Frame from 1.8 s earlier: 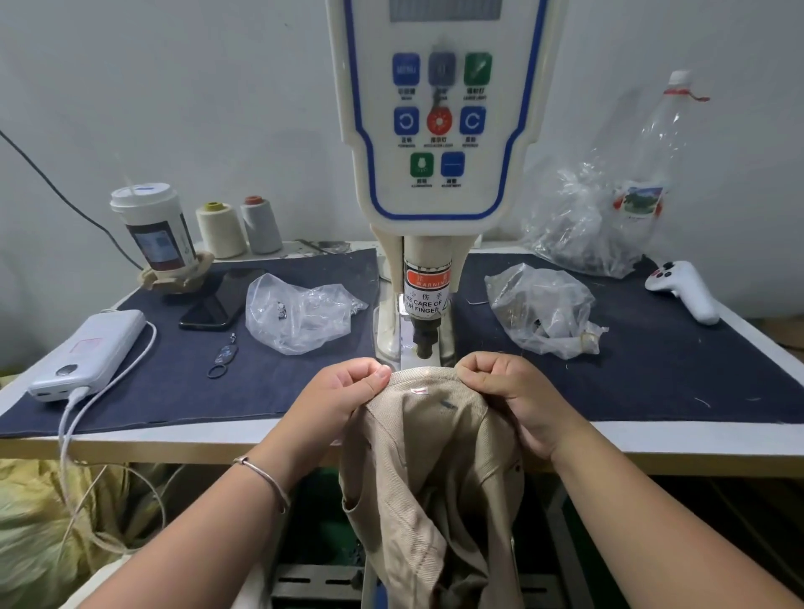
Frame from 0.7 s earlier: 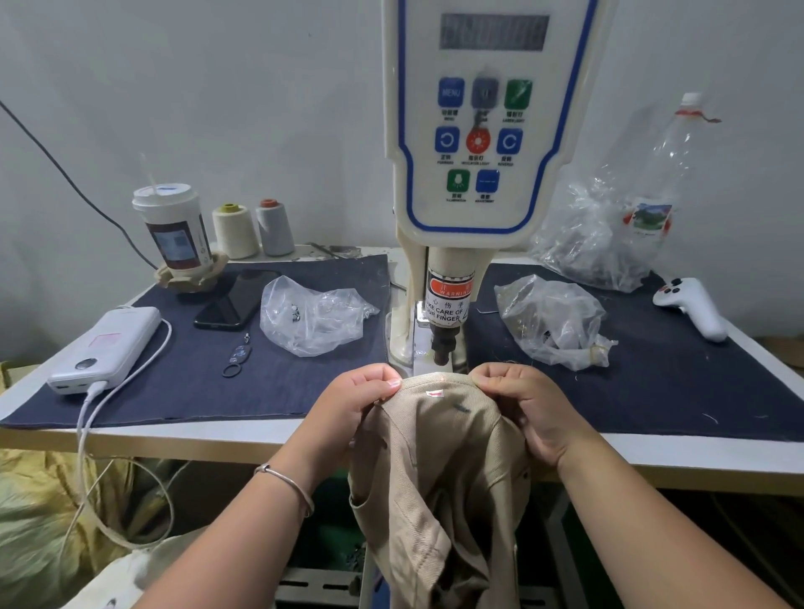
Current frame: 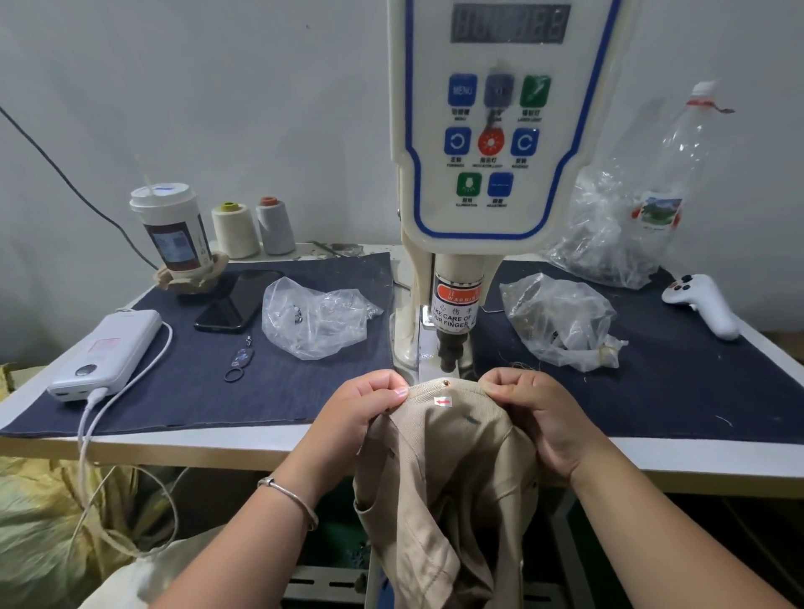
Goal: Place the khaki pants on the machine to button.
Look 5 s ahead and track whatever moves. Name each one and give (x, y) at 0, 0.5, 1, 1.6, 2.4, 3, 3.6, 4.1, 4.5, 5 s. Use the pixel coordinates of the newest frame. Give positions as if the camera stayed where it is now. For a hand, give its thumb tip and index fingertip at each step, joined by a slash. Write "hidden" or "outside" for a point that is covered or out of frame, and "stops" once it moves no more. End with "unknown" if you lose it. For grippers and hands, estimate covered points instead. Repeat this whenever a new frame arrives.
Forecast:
khaki pants: (446, 492) (456, 518) outside outside outside outside outside outside outside (330, 513)
left hand: (408, 392)/(403, 410) (404, 409)/(398, 430) (418, 540)/(451, 500) (436, 573)/(426, 582) (474, 556)/(440, 515) (549, 542)/(526, 448) (440, 532)/(446, 531) (384, 550)/(393, 542) (358, 581)/(359, 568) (339, 373)/(334, 388)
right hand: (479, 389)/(481, 403) (487, 412)/(498, 417) (447, 483)/(452, 510) (530, 541)/(492, 454) (438, 416)/(446, 434) (461, 346)/(451, 333) (506, 460)/(480, 455) (488, 524)/(488, 524) (464, 472)/(463, 489) (592, 379)/(575, 375)

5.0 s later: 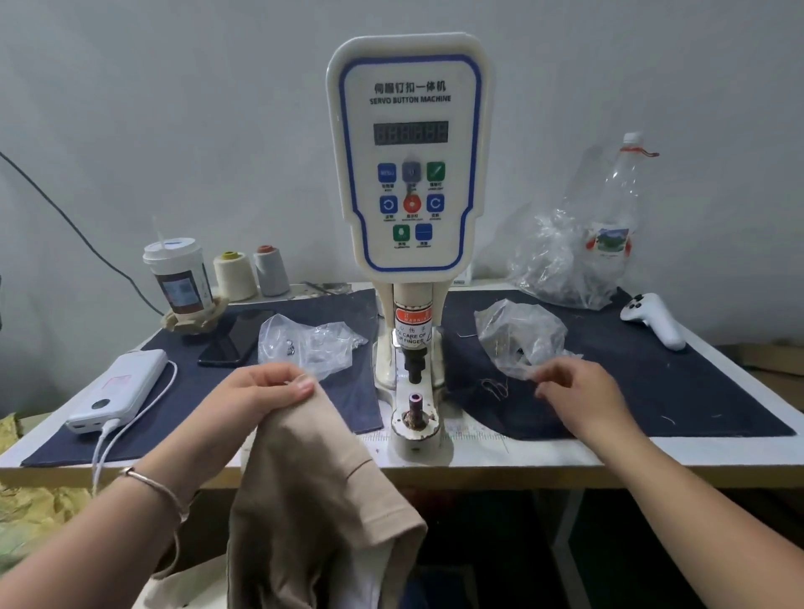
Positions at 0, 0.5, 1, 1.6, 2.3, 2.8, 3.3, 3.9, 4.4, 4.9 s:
khaki pants: (314, 509) (338, 455) (340, 456) (337, 459) (333, 470) (335, 471) (338, 472) (337, 463) (338, 473) (337, 488)
right hand: (544, 386)/(529, 383) (524, 353)/(518, 354) (524, 355)/(525, 360) (497, 355)/(520, 360) (498, 353)/(510, 360) (505, 345)/(514, 356) (510, 341)/(513, 352) (509, 342)/(513, 350) (520, 347)/(516, 358) (412, 391)/(412, 397)

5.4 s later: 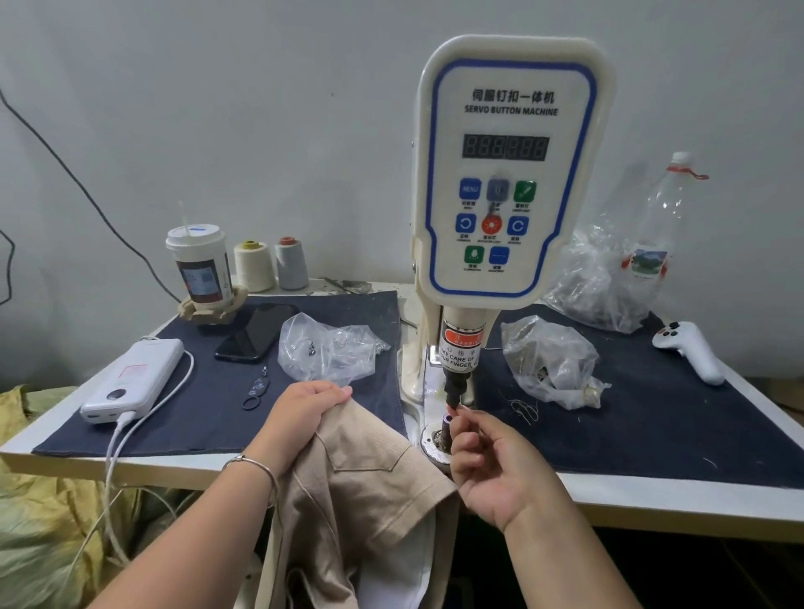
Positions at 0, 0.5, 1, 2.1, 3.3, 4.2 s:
khaki pants: (358, 502) (361, 505) (357, 498) (353, 486) (349, 493) (349, 494)
left hand: (351, 384)/(344, 413) (351, 386)/(341, 412) (351, 386)/(334, 413) (333, 387)/(336, 409) stops
right hand: (447, 411)/(445, 414) (455, 412)/(442, 410) (437, 432)/(417, 422) (323, 348)/(317, 335) (321, 342)/(313, 342) (324, 345)/(320, 345)

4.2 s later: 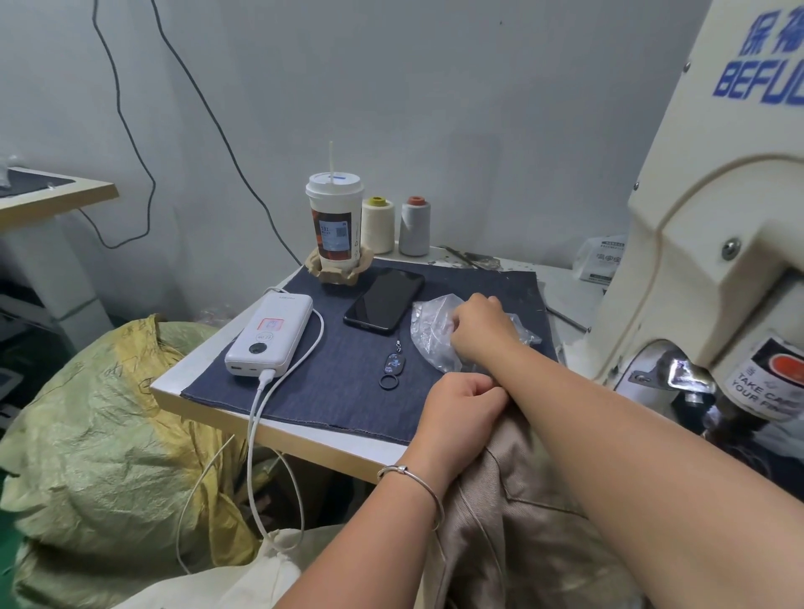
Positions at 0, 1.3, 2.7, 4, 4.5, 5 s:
khaki pants: (521, 527) (519, 524) (514, 522) (525, 512) (528, 485) (529, 486)
right hand: (465, 327)/(456, 326) (468, 341)/(463, 344) (465, 324)/(454, 320) outside outside (801, 507)/outside

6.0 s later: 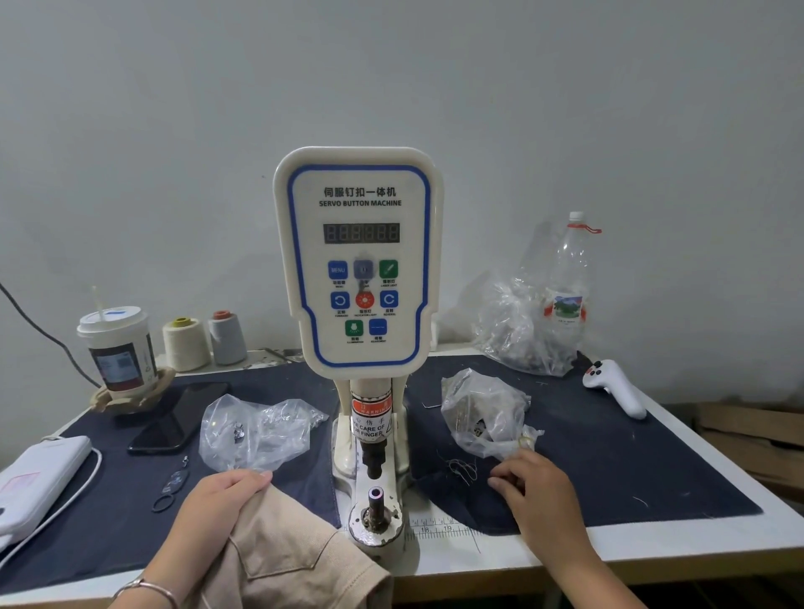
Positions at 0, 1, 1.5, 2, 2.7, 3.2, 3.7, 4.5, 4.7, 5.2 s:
khaki pants: (289, 559) (292, 577) (291, 576) (286, 580) (284, 587) (283, 588) outside outside outside (385, 593)
small metal rivet tack: hidden (492, 506) hidden hidden (373, 484) (373, 484) hidden hidden hidden hidden
left hand: (270, 473)/(250, 497) (272, 471)/(259, 497) (271, 472)/(256, 493) (271, 471)/(262, 490) (271, 470)/(248, 497) (271, 469)/(249, 496) (300, 511)/(292, 541) (353, 558)/(323, 585) (337, 557)/(309, 568) (343, 490)/(335, 507)
right hand: (489, 478)/(488, 481) (502, 497)/(494, 485) (497, 497)/(484, 505) (486, 494)/(485, 499) (373, 489)/(377, 489) (372, 490)/(372, 489) (402, 496)/(399, 499) (434, 608)/(445, 596) (419, 565)/(435, 568) (413, 490)/(422, 503)

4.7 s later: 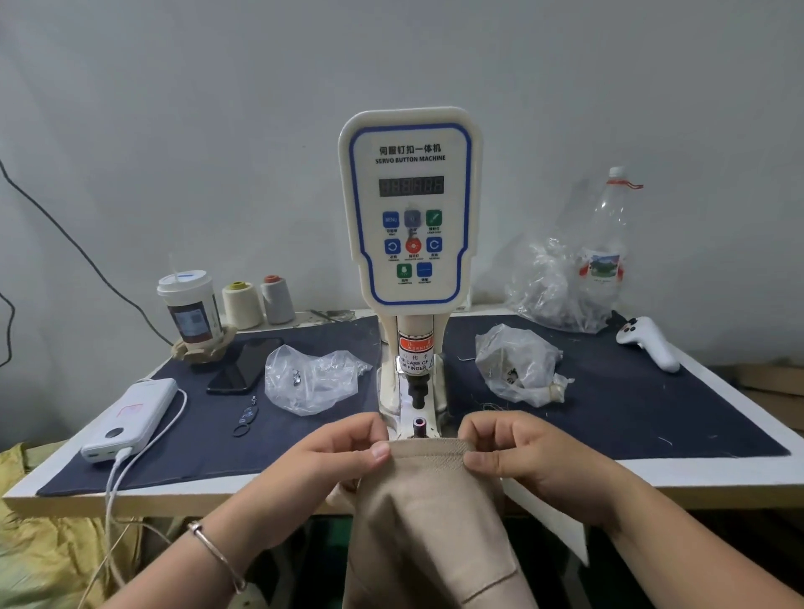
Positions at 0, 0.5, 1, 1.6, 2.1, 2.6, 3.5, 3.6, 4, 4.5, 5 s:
khaki pants: (433, 530) (428, 496) (429, 498) (438, 503) (440, 503) (439, 504) (437, 553) (447, 580) outside outside outside
left hand: (392, 453)/(370, 462) (391, 417)/(384, 430) (391, 422)/(386, 436) (390, 423)/(384, 439) (390, 425)/(385, 440) (389, 425)/(385, 438) (389, 450)/(381, 462) (401, 458)/(394, 472) (480, 544)/(477, 556) outside outside
right hand: (458, 463)/(471, 465) (450, 420)/(459, 429) (459, 424)/(471, 430) (456, 423)/(468, 426) (461, 426)/(472, 426) (462, 425)/(473, 426) (477, 455)/(484, 471) (483, 464)/(485, 480) (493, 602)/(447, 608) (641, 528)/(574, 509) (446, 504)/(454, 482)

